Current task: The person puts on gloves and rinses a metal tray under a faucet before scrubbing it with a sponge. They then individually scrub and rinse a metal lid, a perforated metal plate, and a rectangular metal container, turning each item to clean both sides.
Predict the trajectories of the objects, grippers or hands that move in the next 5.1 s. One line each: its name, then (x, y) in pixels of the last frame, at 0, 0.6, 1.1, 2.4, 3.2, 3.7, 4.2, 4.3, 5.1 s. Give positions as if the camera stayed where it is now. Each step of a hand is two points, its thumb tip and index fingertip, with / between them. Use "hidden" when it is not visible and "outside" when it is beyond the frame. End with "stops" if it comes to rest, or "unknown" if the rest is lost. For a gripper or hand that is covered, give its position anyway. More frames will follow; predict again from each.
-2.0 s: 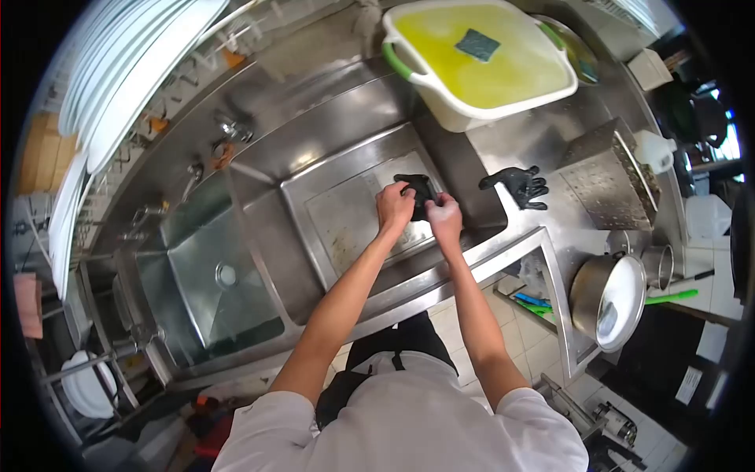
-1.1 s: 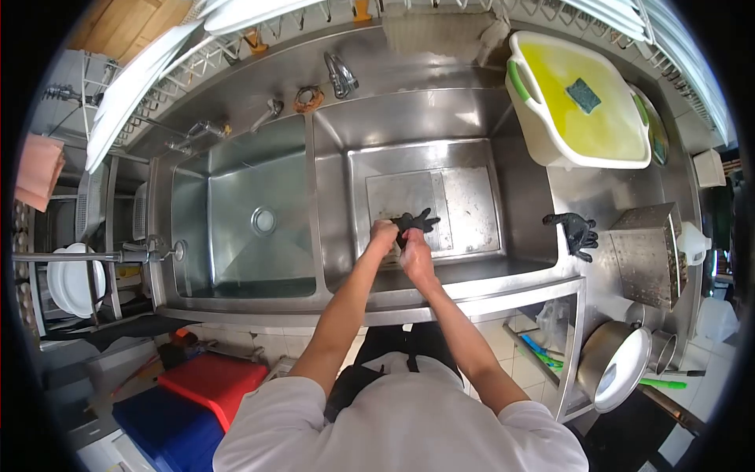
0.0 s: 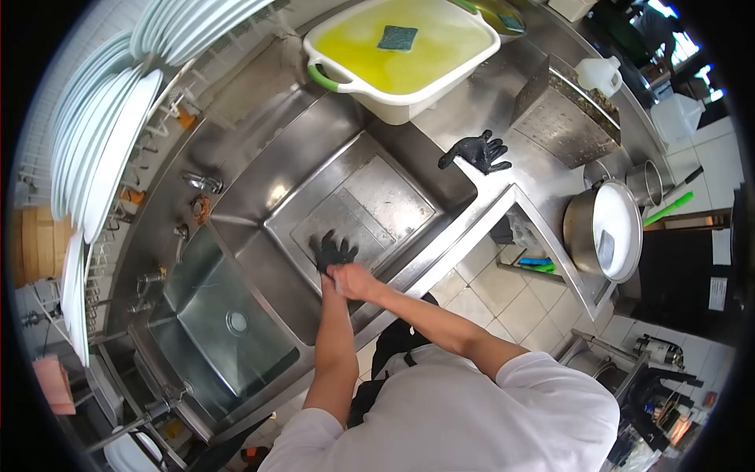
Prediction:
left hand: (314, 241)/(331, 231) (330, 233)/(348, 235) (401, 206)/(398, 193) (328, 246)/(335, 242) (376, 230)/(369, 249) (424, 274)/(423, 268) (526, 374)/(524, 364) (515, 364)/(514, 356) (526, 395)/(523, 396)
right hand: (336, 278)/(336, 275) (487, 151)/(495, 152) (394, 197)/(394, 196) (341, 241)/(339, 236) (372, 260)/(373, 255) (423, 262)/(428, 274) (516, 333)/(509, 327) (514, 341)/(509, 337) (523, 379)/(523, 375)

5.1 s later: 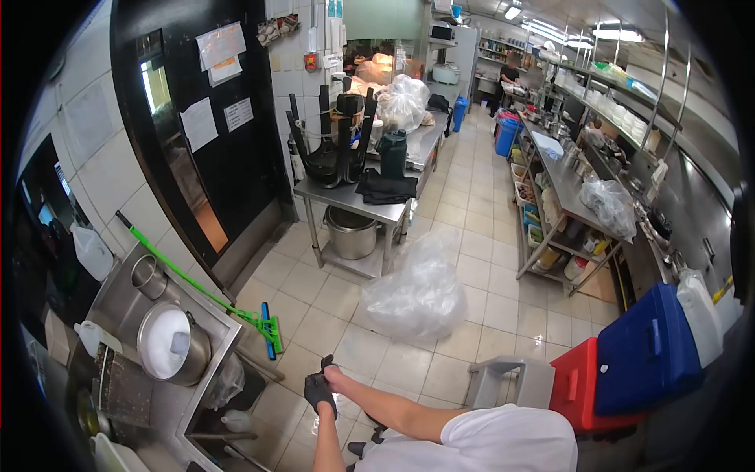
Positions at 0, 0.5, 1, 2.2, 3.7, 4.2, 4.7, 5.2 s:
left hand: (317, 376)/(321, 378) (340, 359)/(344, 366) (354, 362)/(360, 365) (271, 428)/(282, 429) (249, 424)/(256, 422) (245, 430)/(251, 427) stops
right hand: (321, 368)/(317, 370) (345, 340)/(333, 353) (359, 328)/(360, 338) (459, 407)/(463, 410) (451, 403)/(461, 398) (448, 400)/(458, 393) (445, 394)/(456, 394) (447, 397)/(455, 400)

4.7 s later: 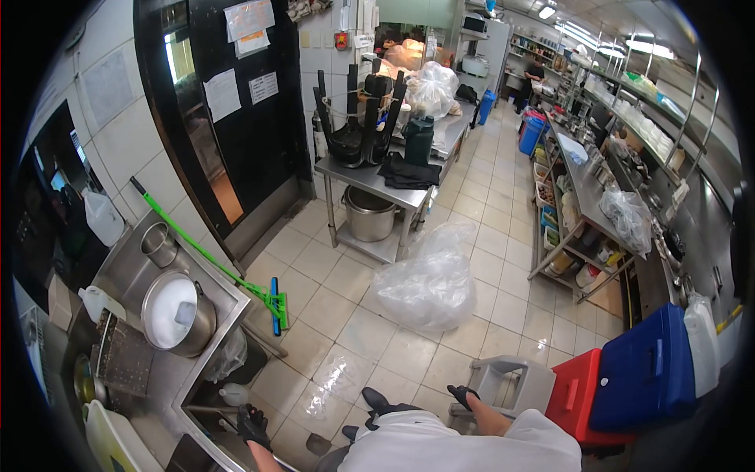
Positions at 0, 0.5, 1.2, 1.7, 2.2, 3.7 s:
left hand: (242, 406)/(248, 405) (241, 403)/(246, 403) (214, 406)/(218, 401) (199, 471)/(196, 466) outside outside
right hand: (448, 388)/(458, 389) (449, 391)/(457, 395) (443, 379)/(453, 377) (372, 346)/(375, 338) (198, 327)/(190, 319) (204, 295)/(209, 294)

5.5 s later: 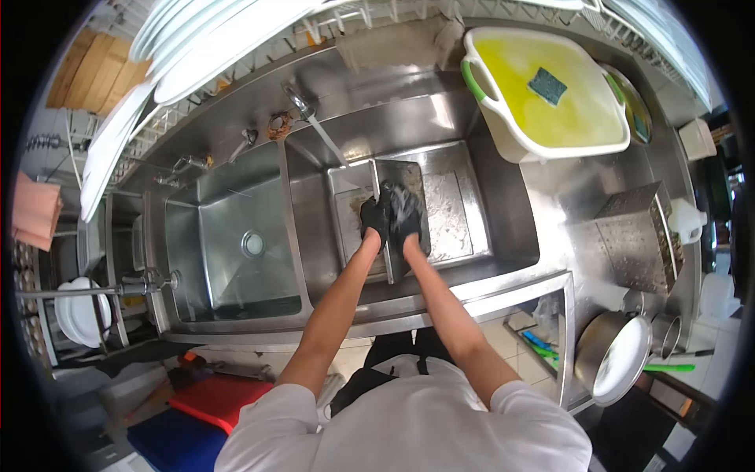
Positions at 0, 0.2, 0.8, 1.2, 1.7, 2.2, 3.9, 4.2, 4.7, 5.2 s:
flat rectangular metal tray: (400, 218) (404, 226) (414, 229) (414, 227) (411, 214) (407, 210) (407, 222) (397, 220) (375, 229) (379, 239)
soapy gray sponge: (401, 201) (424, 188) (425, 191) (431, 174) (435, 218) (446, 192) (476, 228) (439, 231) (405, 220) (391, 208)
left hand: (387, 185)/(392, 201) (397, 196)/(399, 203) (401, 215)/(405, 215) (401, 215)/(408, 217) (394, 195)/(409, 205) (391, 206)/(395, 197) (412, 246)/(427, 239) (405, 242)/(413, 241) (401, 253)/(403, 253) (372, 255)/(376, 255)
right hand: (388, 203)/(394, 186) (410, 187)/(419, 177) (422, 184)/(431, 174) (431, 167)/(441, 156) (435, 204)/(435, 206) (437, 184)/(442, 181) (466, 219)/(459, 222) (431, 234)/(429, 224) (407, 228)/(401, 211) (390, 217)/(392, 215)

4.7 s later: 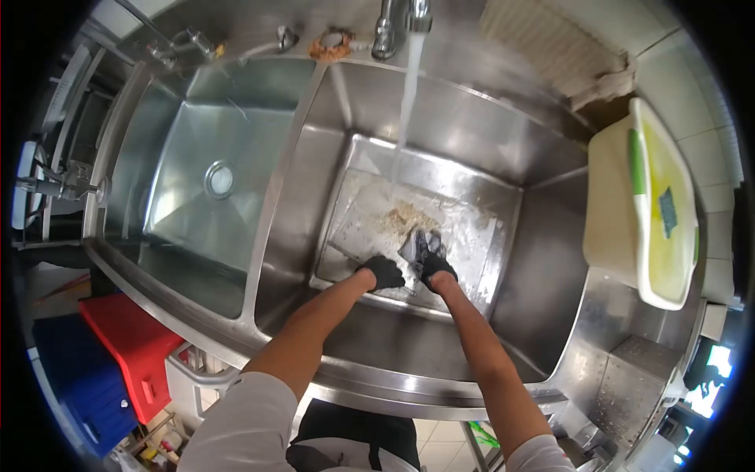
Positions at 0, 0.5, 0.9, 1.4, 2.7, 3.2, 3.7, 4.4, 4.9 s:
flat rectangular metal tray: (375, 236) (373, 248) (372, 240) (372, 242) (379, 244) (384, 245) (454, 237) (402, 236) (425, 194)
soapy gray sponge: (419, 247) (406, 220) (419, 216) (366, 216) (412, 259) (414, 265) (504, 340) (534, 380) (530, 377)
left hand: (394, 283)/(396, 283) (356, 264)/(361, 265) (355, 263)/(360, 265) (365, 264)/(364, 261) (359, 264)/(366, 266) (364, 265)/(366, 264) (434, 239)/(440, 222) (370, 228)/(379, 233) (396, 190)/(400, 193)
right hand: (417, 259)/(421, 235) (401, 232)/(404, 230) (410, 219)/(414, 221) (359, 221)/(361, 218) (409, 266)/(409, 253) (411, 277)/(420, 263) (501, 359)/(515, 335) (518, 378)/(555, 368) (515, 376)/(553, 371)

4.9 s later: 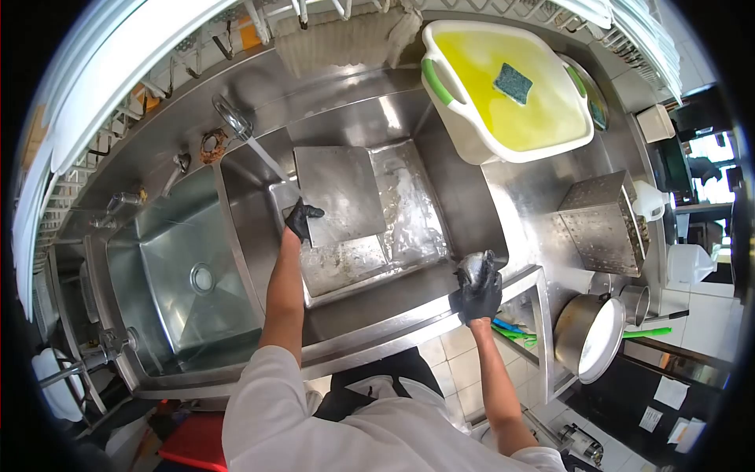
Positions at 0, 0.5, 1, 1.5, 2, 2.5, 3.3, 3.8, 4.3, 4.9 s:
flat rectangular metal tray: (339, 195) (350, 186) (335, 173) (305, 208) (340, 174) (353, 158) (345, 159) stops
left hand: (314, 208)/(319, 208) (337, 196)/(344, 175) (331, 194)/(334, 182) (309, 237)/(302, 231) (319, 182)/(322, 175) (339, 154)/(339, 138) (377, 226)/(378, 223) (372, 211)/(371, 204) (367, 217)/(367, 212) (359, 204)/(359, 202)

